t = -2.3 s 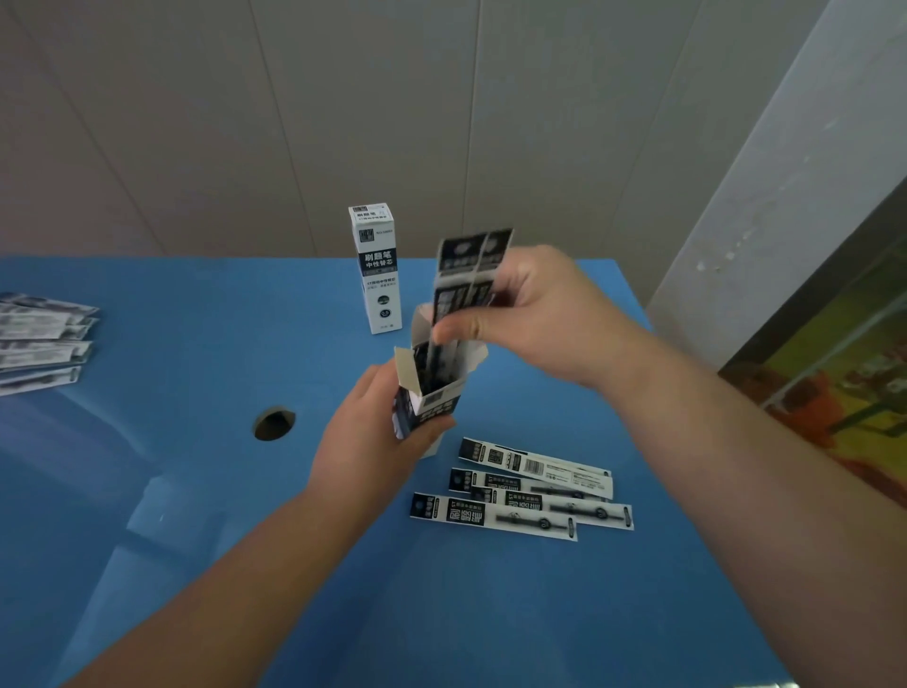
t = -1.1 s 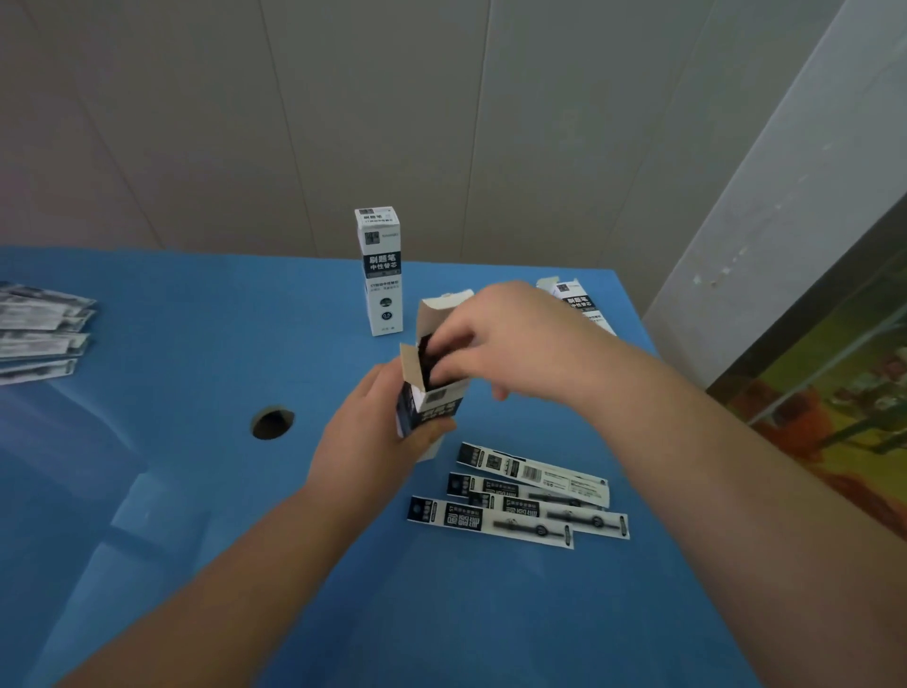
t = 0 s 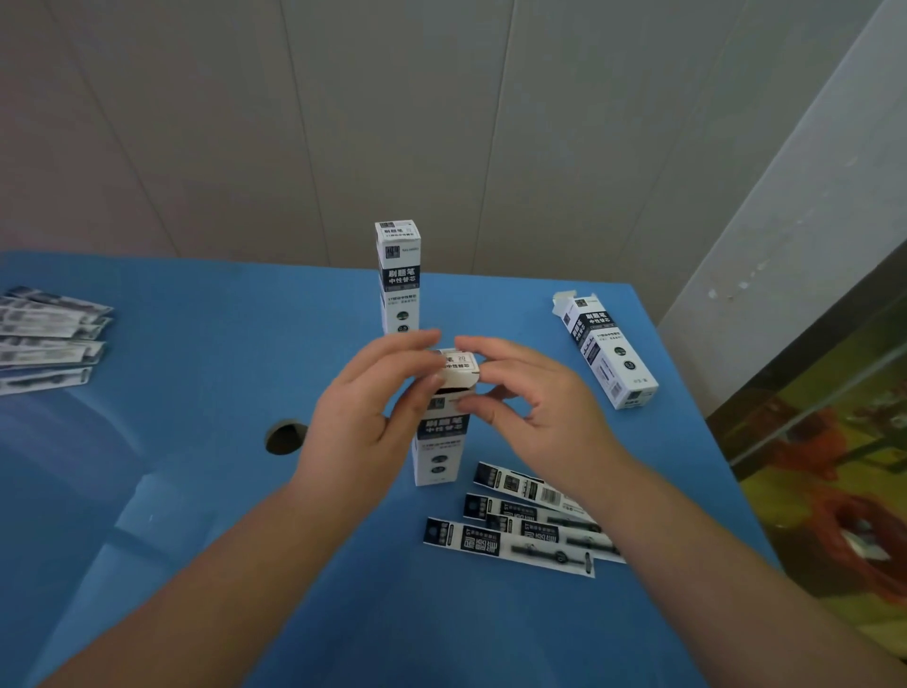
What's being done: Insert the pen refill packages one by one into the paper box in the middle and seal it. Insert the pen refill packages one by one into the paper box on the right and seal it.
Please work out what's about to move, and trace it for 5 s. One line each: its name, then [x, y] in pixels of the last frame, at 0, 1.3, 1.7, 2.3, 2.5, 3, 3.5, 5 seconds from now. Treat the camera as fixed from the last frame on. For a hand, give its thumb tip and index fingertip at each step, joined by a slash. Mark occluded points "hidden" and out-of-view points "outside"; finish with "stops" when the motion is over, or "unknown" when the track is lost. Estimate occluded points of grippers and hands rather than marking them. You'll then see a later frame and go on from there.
white and black paper box: [442, 423] [511, 302] [509, 295] stops
white and black paper box: [607, 349] [607, 349] [607, 349] [607, 349] [607, 349] [600, 357] [585, 374] [411, 435]
pair of pen refill packages: [536, 491] [536, 491] [536, 491] [536, 491] [536, 491] [536, 491] [536, 491] [547, 430]
left hand: [426, 376]/[445, 355] [498, 342]/[498, 307] [496, 341]/[489, 299] [579, 393]/[548, 360] [648, 385]/[604, 340] [628, 353]/[587, 335] [615, 359]/[598, 323] [440, 453]/[406, 408]
right hand: [464, 396]/[450, 369] [510, 332]/[506, 302] [513, 329]/[517, 299] [652, 358]/[654, 325] [706, 392]/[705, 358] [761, 424]/[761, 389] [685, 387]/[683, 354] [538, 430]/[542, 439]

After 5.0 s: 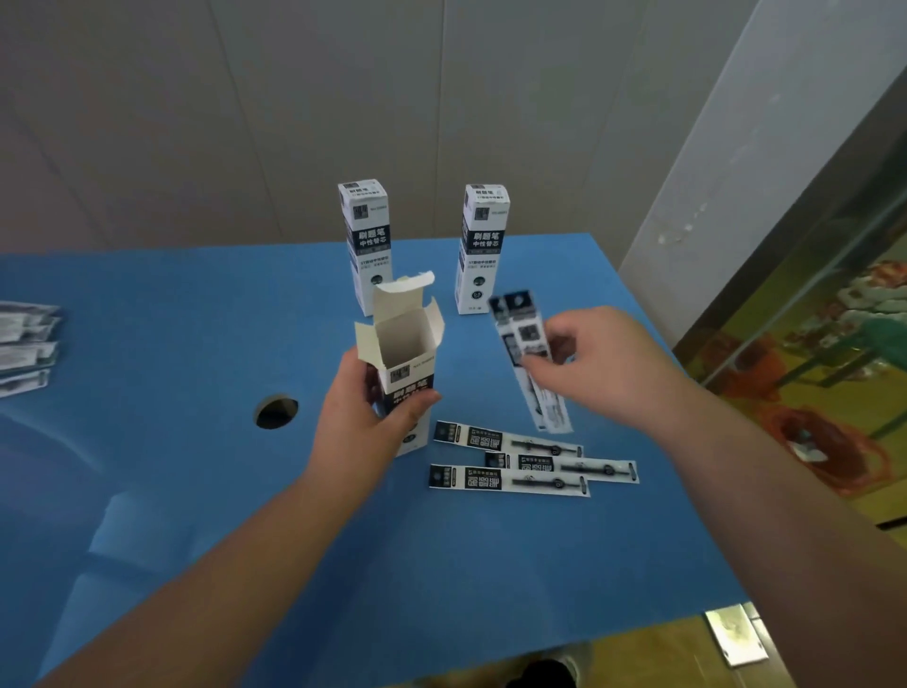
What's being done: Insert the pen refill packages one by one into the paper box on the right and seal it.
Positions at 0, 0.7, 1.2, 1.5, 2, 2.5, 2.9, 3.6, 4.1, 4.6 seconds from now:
white and black paper box: [405, 380] [411, 383] [408, 378] [409, 379] [408, 380] [408, 381] [411, 378] [418, 382] [411, 381] [442, 364]
pair of pen refill packages: [531, 362] [431, 289] [403, 363] [410, 358] [415, 352] [415, 355] [417, 354] hidden hidden hidden
three pen refill packages: [527, 464] [527, 464] [527, 464] [527, 464] [512, 452] [571, 346] [601, 298] [499, 257] [443, 291] [446, 318]
left hand: [436, 393]/[399, 352] [441, 395]/[413, 346] [438, 395]/[410, 353] [438, 395]/[410, 356] [437, 392]/[411, 354] [434, 393]/[411, 359] [438, 395]/[412, 355] [447, 395]/[427, 344] [440, 393]/[418, 346] [469, 382]/[438, 338]
right hand: [525, 359]/[529, 367] [417, 295]/[413, 296] [484, 355]/[470, 311] [517, 499]/[514, 442] [549, 464]/[560, 464] [556, 362]/[558, 366] [594, 289]/[598, 292] [471, 287]/[469, 290] [434, 308]/[436, 290] [453, 345]/[469, 244]

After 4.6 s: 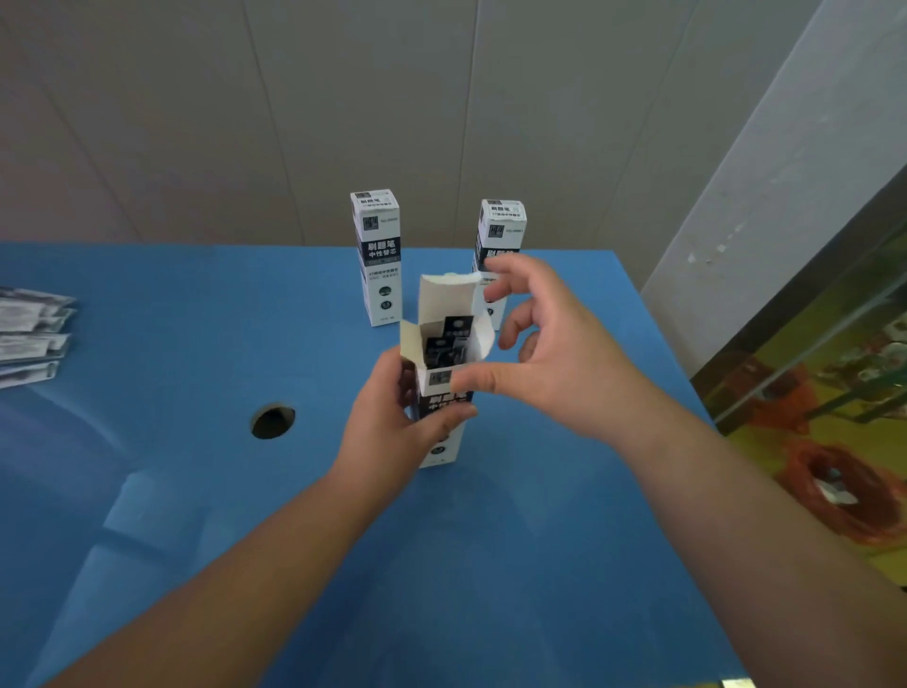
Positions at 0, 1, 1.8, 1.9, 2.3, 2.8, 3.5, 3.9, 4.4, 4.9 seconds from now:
white and black paper box: [444, 389] [512, 354] stops
three pen refill packages: [451, 342] [536, 307] stops
stack of pen refill packages: [33, 336] [33, 336] [33, 336] [33, 336] [33, 336] [33, 336] [33, 336] [37, 327] outside outside
left hand: [470, 411]/[441, 362] [484, 418]/[451, 351] [358, 478]/[334, 403] [345, 496]/[319, 420] [241, 521]/[220, 438] outside outside [10, 352]/[41, 307] outside [13, 370]/outside
right hand: [450, 379]/[477, 269] [532, 432]/[548, 387] [476, 465]/[488, 399] [467, 476]/[477, 408] [348, 496]/[360, 419] [96, 412]/[125, 355] [21, 368]/[57, 321] [48, 363]/[84, 320] [49, 374]/[85, 330] [103, 403]/[140, 354]

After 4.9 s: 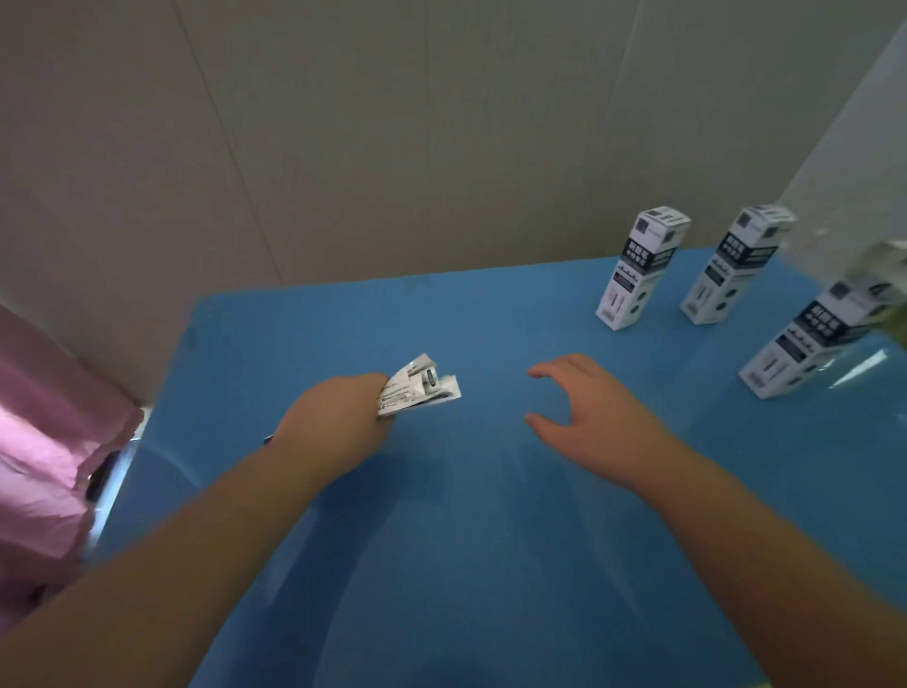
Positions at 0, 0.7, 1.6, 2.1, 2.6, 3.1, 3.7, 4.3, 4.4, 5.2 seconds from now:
white and black paper box: [819, 329] [819, 329] [819, 329] [819, 329] [819, 329] [805, 332] [809, 345] [811, 356] [815, 359] [831, 377]
three pen refill packages: [872, 291] [872, 291] [872, 291] [872, 291] [872, 291] [868, 288] [892, 317] [903, 329] outside hidden
stack of pen refill packages: [371, 407] [674, 421] outside outside outside outside stops
pair of pen refill packages: hidden hidden hidden hidden hidden hidden hidden hidden [829, 418] outside
left hand: [379, 401]/[373, 409] [608, 425]/[604, 419] [791, 436]/[787, 431] [833, 444]/[798, 401] [880, 484]/[811, 409] [836, 341]/[784, 287] [820, 363]/[814, 318] [808, 372]/[835, 326] [812, 375]/[843, 329] [838, 400]/[850, 353]
right hand: [527, 415]/[528, 370] [755, 434]/[742, 383] outside/[895, 382] outside/[901, 368] outside/[897, 361] [889, 454]/[856, 418] [839, 442]/[827, 445] [857, 431]/[841, 436] [855, 418]/[862, 426] outside

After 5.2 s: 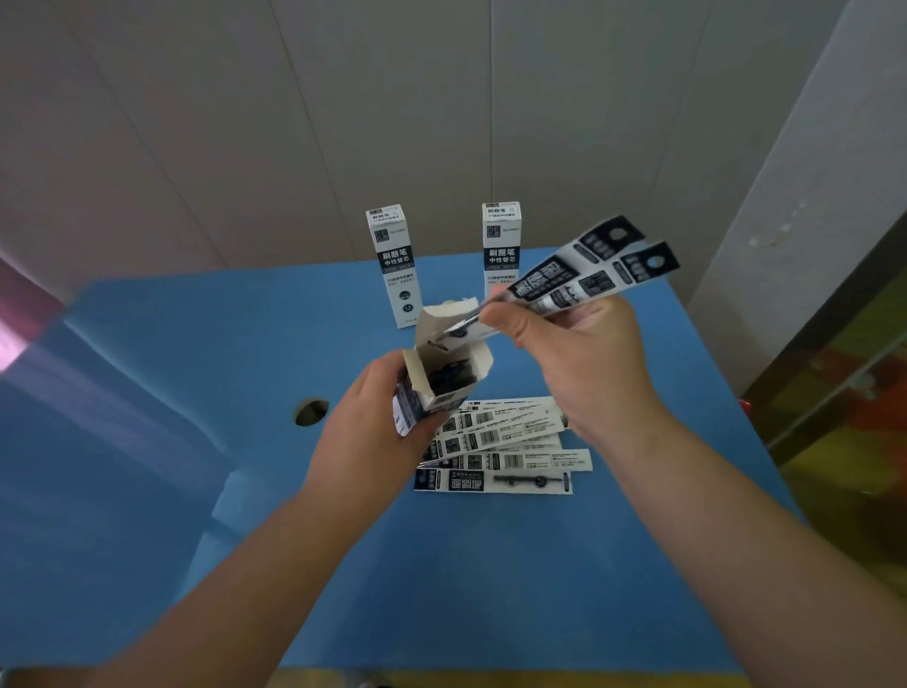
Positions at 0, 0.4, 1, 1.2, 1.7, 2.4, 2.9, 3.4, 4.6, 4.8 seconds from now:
white and black paper box: [438, 387] [442, 388] [409, 386] [402, 391] [397, 399] [395, 394] [404, 394] [402, 392] [399, 395] [394, 393]
pair of pen refill packages: [556, 284] [490, 293] [417, 360] [410, 370] [405, 379] [404, 368] hidden hidden hidden hidden
few pen refill packages: hidden hidden [475, 446] [475, 446] [481, 448] [527, 362] [522, 244] [455, 283] [410, 330] [394, 344]
left hand: [441, 411]/[426, 362] [452, 410]/[435, 359] [421, 407]/[395, 357] [413, 417]/[388, 367] [408, 422]/[384, 375] [405, 415]/[382, 368] [412, 415]/[392, 366] [409, 414]/[392, 365] [411, 408]/[397, 364] [406, 407]/[389, 360]
right hand: [487, 300]/[489, 294] [432, 343]/[442, 323] [493, 414]/[488, 385] [490, 447]/[488, 427] [505, 446]/[497, 432] [510, 387]/[520, 390] [474, 284]/[470, 277] [422, 317]/[417, 315] [388, 360]/[390, 351] [389, 345]/[395, 321]

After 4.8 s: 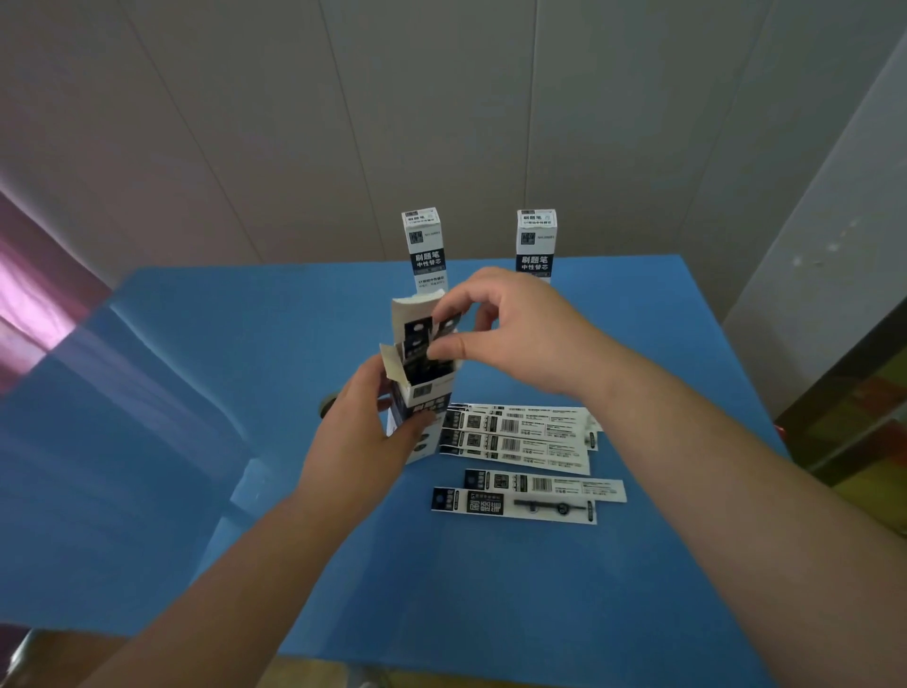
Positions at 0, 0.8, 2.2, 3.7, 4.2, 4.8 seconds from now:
few pen refill packages: [427, 345] [433, 364] [419, 368] hidden hidden hidden
pair of pen refill packages: [529, 496] [529, 496] [542, 435] [460, 340] [438, 352] [440, 355]
left hand: [432, 408]/[418, 360] [433, 415]/[416, 364] [424, 419]/[405, 371] [440, 422]/[436, 372] [429, 418]/[416, 364] [429, 418]/[421, 371]
right hand: [420, 346]/[428, 322] [491, 392]/[498, 375] [535, 437]/[537, 436] [436, 341]/[428, 331] [490, 350]/[493, 327] [522, 437]/[538, 433]

